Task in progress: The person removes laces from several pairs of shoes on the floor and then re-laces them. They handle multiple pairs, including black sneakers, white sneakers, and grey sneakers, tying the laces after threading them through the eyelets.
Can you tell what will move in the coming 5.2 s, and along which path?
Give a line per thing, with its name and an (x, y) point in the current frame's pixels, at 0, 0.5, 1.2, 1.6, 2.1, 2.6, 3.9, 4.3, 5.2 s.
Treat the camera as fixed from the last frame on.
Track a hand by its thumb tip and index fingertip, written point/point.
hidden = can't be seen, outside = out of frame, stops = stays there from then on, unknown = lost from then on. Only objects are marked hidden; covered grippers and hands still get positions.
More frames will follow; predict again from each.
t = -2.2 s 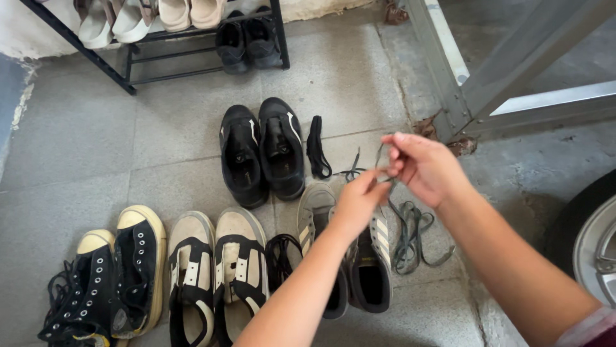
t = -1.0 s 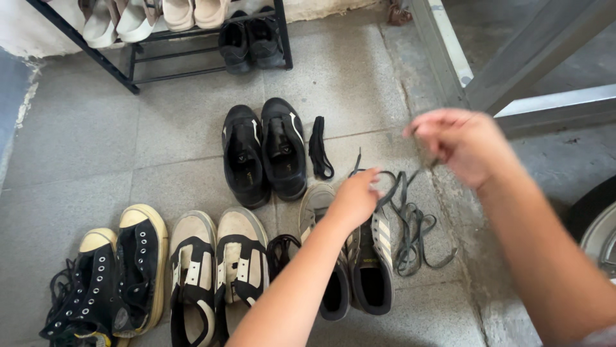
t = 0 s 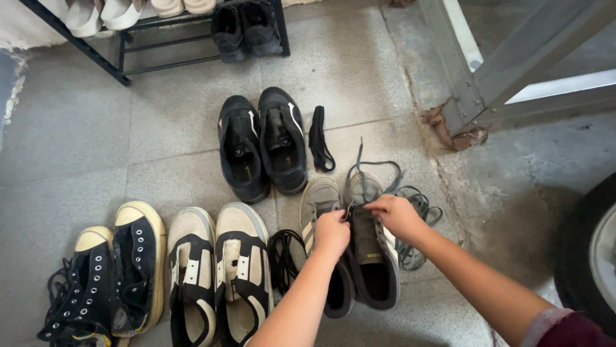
grey shoelace: (369, 183) (367, 183) (359, 183) (355, 182) (340, 181) (350, 189) (357, 193) (364, 194) (379, 189)
left hand: (348, 222)/(346, 210) (349, 224)/(347, 209) (326, 187)/(328, 190) (351, 191)/(342, 175) (310, 144)/(327, 141) (353, 215)/(351, 206) (340, 171)/(337, 148) (373, 211)/(373, 210) (377, 211)/(379, 203)
right hand: (372, 215)/(366, 207) (363, 212)/(364, 211) (364, 204)/(363, 192) (356, 197)/(352, 193) (351, 217)/(354, 200) (357, 188)/(350, 183) (366, 227)/(385, 212) (388, 219)/(385, 209) (391, 202)/(393, 201)

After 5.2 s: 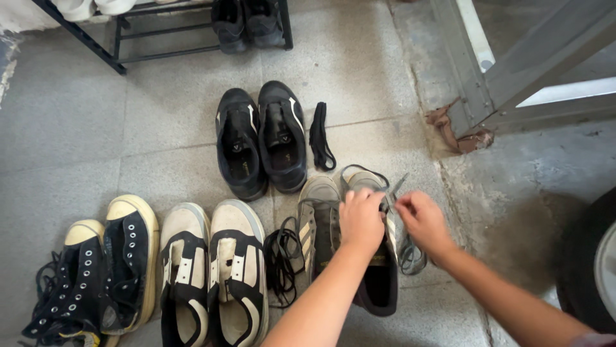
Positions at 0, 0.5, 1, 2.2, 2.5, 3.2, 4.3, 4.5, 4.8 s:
grey shoelace: (383, 191) (403, 191) (375, 198) (371, 205) (365, 209) (364, 210) (357, 199) (354, 203) (336, 204)
left hand: (381, 214)/(383, 205) (395, 190)/(402, 182) (347, 181)/(346, 175) (355, 228)/(352, 219) (353, 231)/(357, 220) (354, 230)/(355, 219) (361, 207)/(356, 189) (358, 203)/(361, 204) (323, 162)/(334, 170)
right hand: (396, 205)/(398, 203) (411, 196)/(403, 179) (383, 212)/(391, 206) (400, 207)/(385, 195) (367, 222)/(365, 208) (366, 218)/(375, 206) (361, 193)/(353, 189) (358, 192)/(342, 177) (350, 193)/(343, 186)

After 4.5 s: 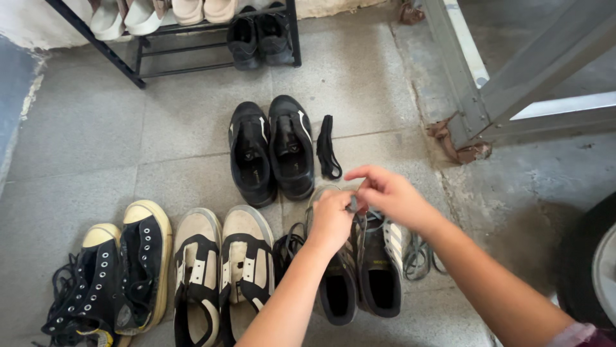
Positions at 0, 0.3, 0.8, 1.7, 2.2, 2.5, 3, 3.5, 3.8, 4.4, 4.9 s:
grey shoelace: (358, 207) (341, 206) (361, 203) (353, 179) (366, 204) (346, 200) (346, 206) (347, 204) (359, 200) (404, 212) (426, 193)
left hand: (361, 208)/(365, 209) (329, 168)/(339, 175) (362, 218)/(352, 189) (305, 195)/(308, 191) (363, 169)/(370, 170) (377, 209)/(378, 209) (385, 231)/(381, 232) (391, 228)/(389, 229) (395, 223)/(398, 211) (393, 191)/(394, 182) (366, 225)/(362, 215)
right hand: (361, 197)/(346, 183) (354, 199)/(348, 194) (361, 184)/(355, 176) (453, 105)/(449, 102) (367, 190)/(368, 187) (379, 237)/(398, 218) (398, 236)/(392, 229) (401, 228)/(397, 229) (430, 190)/(427, 189) (410, 209)/(401, 208) (464, 136)/(458, 130)

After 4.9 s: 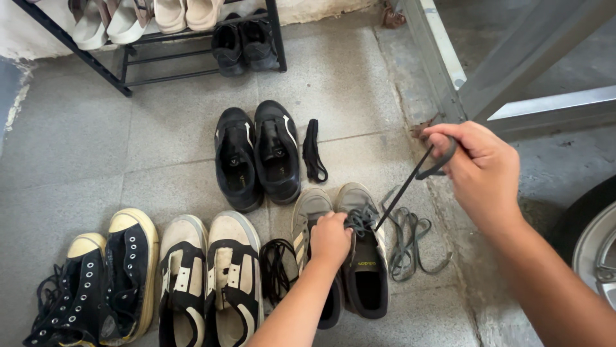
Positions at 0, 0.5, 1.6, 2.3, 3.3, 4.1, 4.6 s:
grey shoelace: (397, 198) (359, 220) (354, 220) (341, 222) (327, 209) (329, 228) (337, 217)
left hand: (349, 229)/(345, 219) (312, 172)/(311, 163) (340, 246)/(340, 239) (329, 215)/(330, 217) (319, 191)/(320, 193) (313, 187)/(316, 187) (328, 197)/(333, 198)
right hand: (430, 141)/(424, 135) (408, 167)/(405, 161) (355, 243)/(354, 236) (349, 236)/(348, 224) (339, 214)/(336, 208) (336, 236)/(339, 234) (336, 243)/(339, 237)

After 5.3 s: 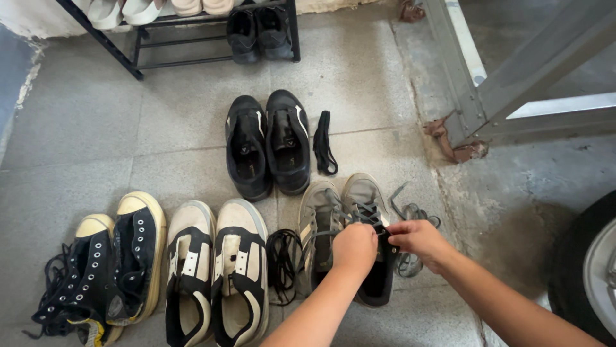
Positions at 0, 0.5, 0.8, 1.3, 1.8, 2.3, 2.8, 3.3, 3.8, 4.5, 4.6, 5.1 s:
grey shoelace: (351, 214) (354, 212) (364, 204) (405, 213) (393, 214) (368, 212) (363, 213) (348, 213) (359, 213) (360, 189) (372, 185) (348, 222)
left hand: (376, 233)/(371, 238) (377, 232)/(377, 236) (381, 228)/(386, 223) (396, 202)/(400, 198) (364, 246)/(355, 239) (351, 244)/(350, 236) (349, 241)/(353, 238) (336, 197)/(337, 198) (357, 218)/(359, 226) (375, 215)/(372, 210) (362, 211)/(360, 225) (346, 175)/(358, 182)
right hand: (391, 240)/(384, 234) (394, 233)/(388, 233) (400, 213)/(398, 213) (394, 230)/(388, 227) (433, 190)/(421, 175) (365, 240)/(362, 237) (362, 242)/(365, 231) (356, 239)/(352, 226) (357, 197)/(352, 195) (374, 155)/(372, 153) (394, 140)/(389, 137) (353, 202)/(353, 200)

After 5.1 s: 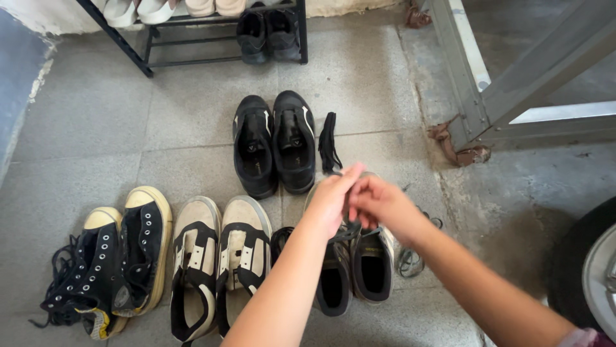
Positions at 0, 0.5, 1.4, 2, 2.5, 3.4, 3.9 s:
grey shoelace: (351, 217) (361, 212) (355, 218) (354, 217) (393, 207) (378, 216) (365, 211)
left hand: (350, 171)/(361, 179) (377, 226)/(378, 227) (382, 235)/(379, 240) (386, 236)/(384, 239) (391, 219)/(391, 216) (353, 243)/(348, 234) (348, 246)/(349, 237)
right hand: (357, 197)/(357, 195) (385, 245)/(386, 233) (395, 244)/(389, 235) (398, 236)/(394, 235) (427, 180)/(421, 174) (431, 191)/(425, 181) (360, 246)/(358, 242)

